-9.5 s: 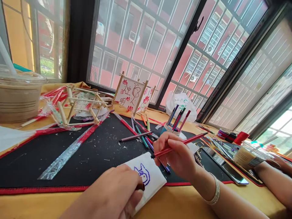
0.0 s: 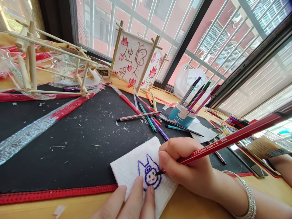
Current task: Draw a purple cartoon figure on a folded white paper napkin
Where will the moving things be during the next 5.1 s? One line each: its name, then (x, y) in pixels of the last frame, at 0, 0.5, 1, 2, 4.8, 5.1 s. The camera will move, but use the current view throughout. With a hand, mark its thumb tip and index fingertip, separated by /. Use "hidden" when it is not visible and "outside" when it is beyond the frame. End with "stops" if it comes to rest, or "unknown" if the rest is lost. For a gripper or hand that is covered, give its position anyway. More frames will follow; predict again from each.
red marker pen: (219, 145) (219, 141) (263, 122) (224, 142) (241, 124) (235, 138)
folded white paper napkin with purple drawing: hidden hidden (147, 175) (149, 179) hidden (145, 157)
right hand: (156, 157)/(187, 167) (155, 158)/(186, 167) (190, 100)/(189, 115) (151, 162)/(180, 170) (179, 116)/(187, 132) (181, 104)/(178, 110)

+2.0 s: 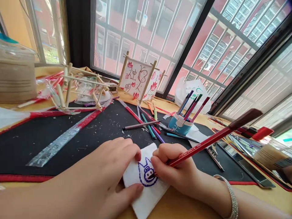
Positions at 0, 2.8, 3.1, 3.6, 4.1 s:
red marker pen: (204, 145) (215, 131) (220, 143) (177, 94) (165, 120)
folded white paper napkin with purple drawing: (148, 178) hidden (144, 158) (138, 150) (148, 147)
right hand: (149, 162)/(171, 169) (170, 125)/(178, 138) (174, 115)/(172, 119) (173, 113)/(178, 124) (169, 126)/(173, 130)

